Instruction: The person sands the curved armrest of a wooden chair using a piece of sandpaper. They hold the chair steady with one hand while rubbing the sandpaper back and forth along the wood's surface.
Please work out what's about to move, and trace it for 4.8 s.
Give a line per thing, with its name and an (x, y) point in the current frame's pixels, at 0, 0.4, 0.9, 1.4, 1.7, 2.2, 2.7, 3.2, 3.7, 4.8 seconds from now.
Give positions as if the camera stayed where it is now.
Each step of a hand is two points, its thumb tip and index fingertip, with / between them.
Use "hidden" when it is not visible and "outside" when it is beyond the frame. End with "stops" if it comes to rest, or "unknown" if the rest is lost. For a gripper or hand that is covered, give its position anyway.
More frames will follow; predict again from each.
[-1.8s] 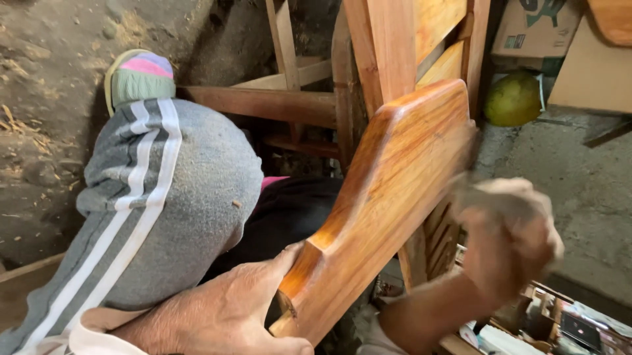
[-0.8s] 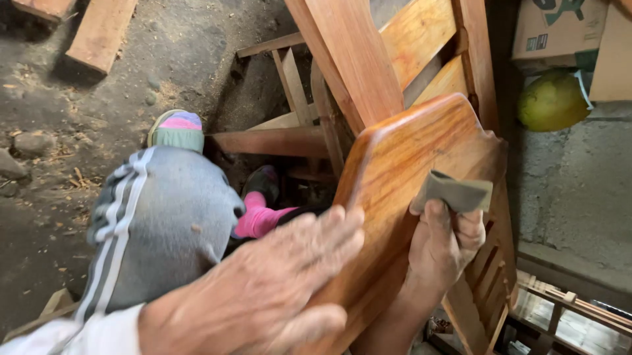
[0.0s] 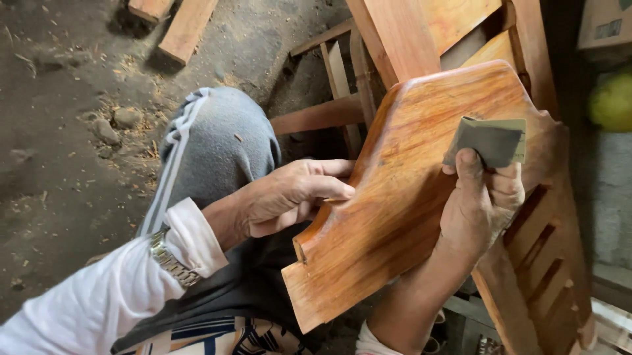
curved varnished wooden armrest panel: (410, 187) (416, 177) (421, 170) (421, 169) (419, 170) (413, 172) (412, 170) (410, 171) (405, 172) (406, 179)
folded gray sandpaper: (488, 143) (482, 145) (477, 148) (477, 146) stops
left hand: (353, 196)/(380, 177) (355, 198)/(374, 185) (360, 194)/(376, 188) (372, 172)/(373, 172) (345, 190)/(379, 168) (364, 179)/(363, 184) (356, 188)/(384, 175) (363, 172)/(365, 171) (364, 176)/(355, 176) (377, 162)/(379, 174)
right hand: (469, 153)/(478, 143) (462, 151)/(475, 140) (458, 153)/(474, 142) (456, 150)/(477, 137) (454, 150)/(472, 141) (453, 149)/(466, 144) (452, 152)/(466, 148) (452, 151)/(464, 150) (453, 153)/(469, 148) (455, 150)/(476, 133)

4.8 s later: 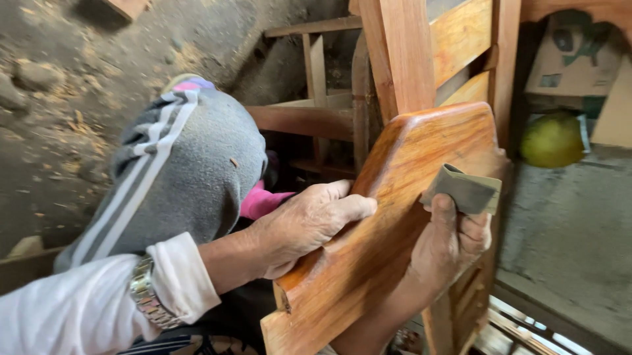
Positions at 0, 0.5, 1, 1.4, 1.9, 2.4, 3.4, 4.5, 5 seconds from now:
curved varnished wooden armrest panel: (395, 222) (383, 213) (380, 210) (379, 215) (376, 212) (380, 220) (388, 218) (393, 221) (413, 224)
folded gray sandpaper: (462, 191) (439, 201) (374, 227) (349, 255) (344, 224) (366, 250) (357, 213) (342, 279) (461, 277)
left hand: (375, 208)/(373, 218) (326, 250)/(362, 234) outside/(320, 277) outside/(314, 275) outside/(316, 274) outside/(319, 263) outside/(313, 276) outside/(320, 265) outside/(313, 250)
right hand: (443, 197)/(461, 181) (425, 216)/(444, 191) (387, 225)/(361, 203) (345, 269)/(323, 246) (330, 238)/(342, 204) (348, 254)/(358, 236) (364, 220)/(368, 201) (342, 279)/(346, 254) (446, 280)/(451, 265)

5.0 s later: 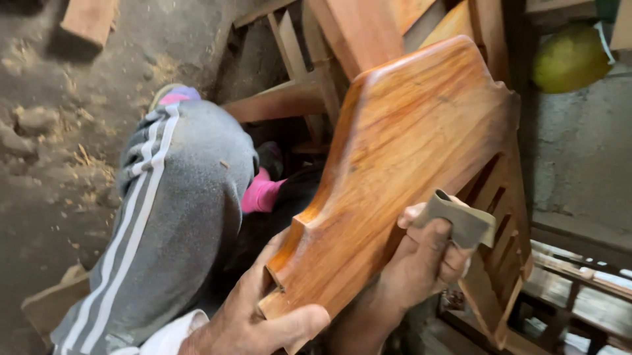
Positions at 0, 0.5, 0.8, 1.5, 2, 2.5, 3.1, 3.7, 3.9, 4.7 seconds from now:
curved varnished wooden armrest panel: (395, 177) (449, 191) (468, 168) (472, 183) (488, 213) (458, 195) (447, 180) (444, 178) (438, 174) (432, 174)
folded gray sandpaper: (457, 220) (474, 243) (477, 218) (446, 227) (579, 262) (527, 173) (535, 130) (488, 127) (453, 145) (482, 143)
left hand: (321, 323)/(303, 224) (305, 237)/(368, 217) (366, 251)/(388, 168) (373, 215)/(358, 160) (369, 230)/(361, 176) (362, 214)/(343, 156) (359, 204)/(334, 144) stops
right hand: (441, 226)/(446, 211) (459, 245)/(478, 239) (462, 225)/(488, 215) (434, 234)/(451, 225) (567, 279)/(562, 248) (534, 194)/(545, 162) (529, 155)/(521, 124) (491, 144)/(494, 118) (464, 155)/(471, 127) (479, 153)/(482, 134)

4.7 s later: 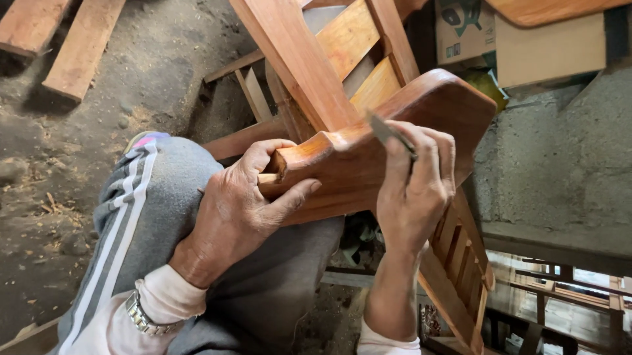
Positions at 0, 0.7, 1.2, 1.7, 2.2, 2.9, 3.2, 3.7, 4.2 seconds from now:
curved varnished wooden armrest panel: (363, 160) (370, 160) (390, 158) (393, 156) (398, 170) (383, 158) (376, 150) (355, 147) (356, 149)
folded gray sandpaper: (389, 133) (425, 148) (431, 193) (438, 210) (419, 220) (416, 194) (432, 180) (430, 103) (322, 109)
left hand: (314, 188)/(291, 147) (313, 189)/(291, 149) (311, 190)/(290, 151) (313, 194)/(296, 152) (317, 207)/(306, 162) (313, 193)/(292, 153) (310, 184)/(286, 146) (303, 167)/(277, 141) (294, 163)/(271, 144)
right hand: (388, 139)/(389, 127) (416, 161)/(422, 150) (429, 207)/(415, 190) (434, 222)/(443, 200) (442, 231)/(424, 204) (400, 220)/(406, 194) (399, 204)/(423, 191) (388, 128)/(398, 123) (331, 124)/(330, 120)

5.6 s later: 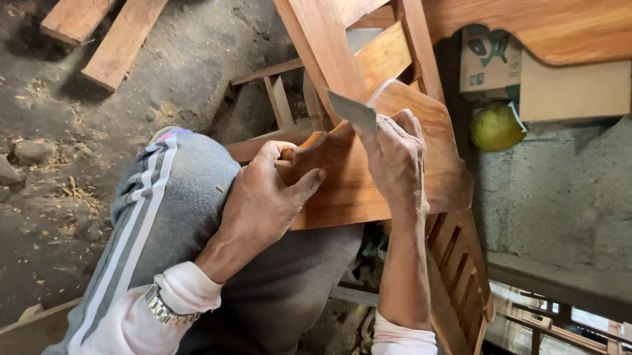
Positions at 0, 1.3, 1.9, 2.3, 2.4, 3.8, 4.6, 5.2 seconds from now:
curved varnished wooden armrest panel: (370, 170) (366, 165) (366, 165) (366, 167) (366, 164) (413, 168) stops
folded gray sandpaper: (353, 111) (345, 126) (360, 100) (342, 102) (338, 106) (386, 206) (384, 222) (388, 199)
left hand: (322, 170)/(299, 156) (320, 178)/(287, 135) (322, 180)/(287, 136) (320, 183)/(287, 138) (320, 182)/(287, 136) (337, 247)/(342, 199) (340, 247)/(344, 189) (341, 245)/(340, 187)
right hand: (354, 127)/(362, 134) (354, 139)/(359, 149) (364, 120)/(371, 134) (350, 124)/(358, 131) (346, 135)/(353, 135) (392, 182)/(389, 169) (395, 191)/(403, 185) (398, 179)/(408, 181)

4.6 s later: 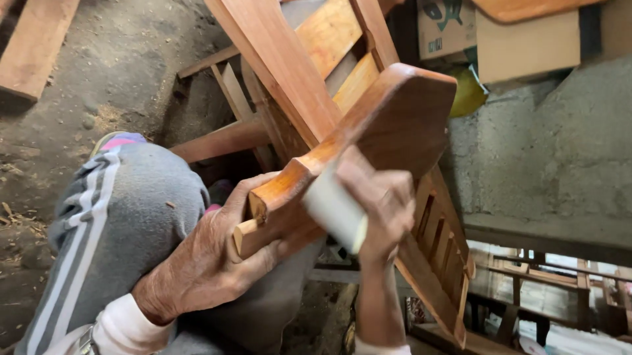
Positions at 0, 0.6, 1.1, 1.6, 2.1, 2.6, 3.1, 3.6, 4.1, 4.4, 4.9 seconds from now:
curved varnished wooden armrest panel: (360, 153) (357, 151) (354, 157) (349, 167) (352, 152) (339, 150) (336, 162) (328, 158) (341, 144) (357, 157) (360, 155)
folded gray sandpaper: (336, 209) (337, 184) (332, 174) (365, 137) (297, 196) (295, 197) (325, 131) (394, 159) (319, 199) (319, 237) (348, 216)
left hand: (288, 244)/(286, 180) (289, 241)/(282, 178) (287, 244)/(281, 180) (287, 244)/(279, 180) (287, 235)/(279, 173) (281, 229)/(282, 181) (281, 228)/(272, 175) (277, 229)/(264, 179) (283, 236)/(276, 191) (282, 251)/(296, 204) (286, 254)/(293, 195)
right hand: (345, 175)/(350, 167) (345, 162)/(356, 162) (367, 175)/(353, 172) (368, 137)/(374, 130) (326, 166)/(335, 169) (306, 172)/(303, 156) (345, 140)/(325, 121) (378, 157)/(381, 141) (337, 178)/(328, 168) (321, 206)/(317, 186) (347, 186)/(346, 171)

